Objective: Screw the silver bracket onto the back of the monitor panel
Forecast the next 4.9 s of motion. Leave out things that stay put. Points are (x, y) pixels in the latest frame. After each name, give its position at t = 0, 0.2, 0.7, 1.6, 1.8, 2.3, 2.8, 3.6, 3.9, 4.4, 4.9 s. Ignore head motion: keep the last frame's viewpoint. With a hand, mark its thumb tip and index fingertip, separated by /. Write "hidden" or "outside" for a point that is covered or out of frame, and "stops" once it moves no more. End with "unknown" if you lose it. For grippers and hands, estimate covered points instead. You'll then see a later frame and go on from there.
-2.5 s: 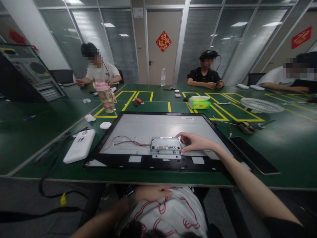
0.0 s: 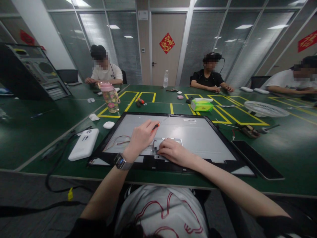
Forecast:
right hand: (160, 153)/(158, 156) (159, 154)/(157, 155) (158, 152)/(157, 152) (164, 146)/(162, 146) (163, 143)/(158, 143) (161, 149)/(157, 152) (158, 151)/(159, 153) (160, 152)/(161, 155) (161, 153)/(160, 155) (162, 153)/(160, 155) (177, 148)/(177, 150)

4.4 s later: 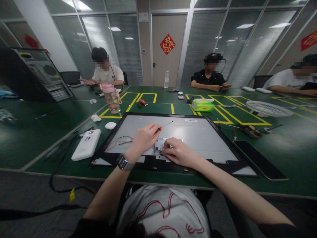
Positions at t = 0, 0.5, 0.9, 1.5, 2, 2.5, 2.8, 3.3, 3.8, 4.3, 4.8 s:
orange and black screwdriver: (161, 128) (157, 128) (167, 130) (167, 121) (176, 132) (179, 134) (185, 136) (181, 136) stops
left hand: (159, 131)/(161, 128) (154, 131)/(155, 127) (165, 132)/(163, 129) (171, 107)/(168, 112) (183, 123)/(178, 119) (186, 129)/(184, 122) (189, 134)/(195, 126) (185, 128)/(190, 125) (185, 128)/(187, 126) (184, 126)/(185, 124) (180, 122)/(187, 120)
right hand: (163, 153)/(162, 155) (179, 149)/(178, 151) (182, 148)/(187, 149) (180, 156)/(186, 152) (179, 155)/(186, 151) (178, 154)/(186, 151) (178, 154)/(185, 151) (184, 152)/(186, 150) stops

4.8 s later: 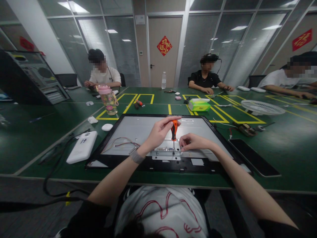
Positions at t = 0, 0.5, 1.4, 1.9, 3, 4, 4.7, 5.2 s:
left hand: (175, 122)/(182, 119) (175, 123)/(183, 123) (179, 126)/(184, 123) (179, 125)/(185, 124) (174, 124)/(183, 121) (182, 130)/(181, 126) (179, 127)/(183, 123) (177, 125)/(183, 124)
right hand: (180, 152)/(181, 150) (180, 152)/(181, 150) (180, 152)/(182, 150) (180, 152)/(181, 150) (179, 156)/(175, 143) stops

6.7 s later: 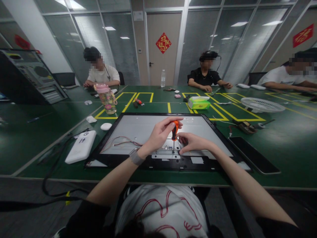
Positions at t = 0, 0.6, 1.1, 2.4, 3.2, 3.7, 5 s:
orange and black screwdriver: (175, 134) (167, 128) (156, 130) (156, 134) stops
left hand: (175, 123)/(183, 119) (169, 127)/(169, 111) (160, 126)/(160, 115) (156, 120)/(163, 117) (156, 119)/(162, 116) (157, 120)/(161, 115) (157, 121)/(161, 120)

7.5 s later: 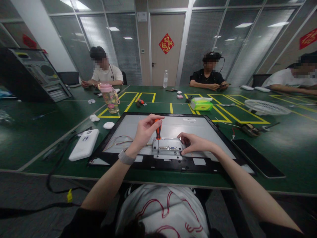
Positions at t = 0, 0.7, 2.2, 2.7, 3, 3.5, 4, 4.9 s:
orange and black screwdriver: (158, 133) (157, 132) (159, 133) (164, 131) (167, 133) (170, 136) (178, 134) (178, 135)
left hand: (161, 121)/(164, 119) (156, 118)/(163, 117) (163, 125)/(167, 120) (162, 122)/(162, 115) (166, 126)/(167, 119) (171, 131)/(174, 124) (182, 121)/(191, 122) (180, 125)/(187, 121)

